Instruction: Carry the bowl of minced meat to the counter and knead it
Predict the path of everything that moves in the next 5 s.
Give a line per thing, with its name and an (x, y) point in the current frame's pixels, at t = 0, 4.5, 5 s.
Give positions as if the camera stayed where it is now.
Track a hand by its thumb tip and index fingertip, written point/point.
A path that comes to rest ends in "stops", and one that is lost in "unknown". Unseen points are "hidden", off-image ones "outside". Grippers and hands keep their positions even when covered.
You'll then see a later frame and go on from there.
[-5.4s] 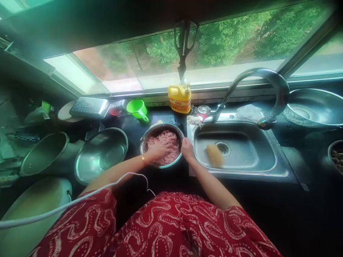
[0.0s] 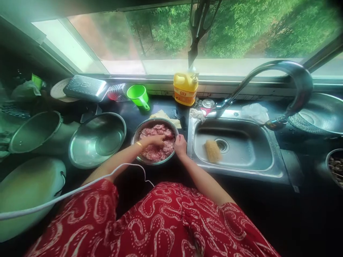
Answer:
left hand: (167, 144)/(168, 139) (154, 141)/(152, 143) (151, 140)/(149, 142)

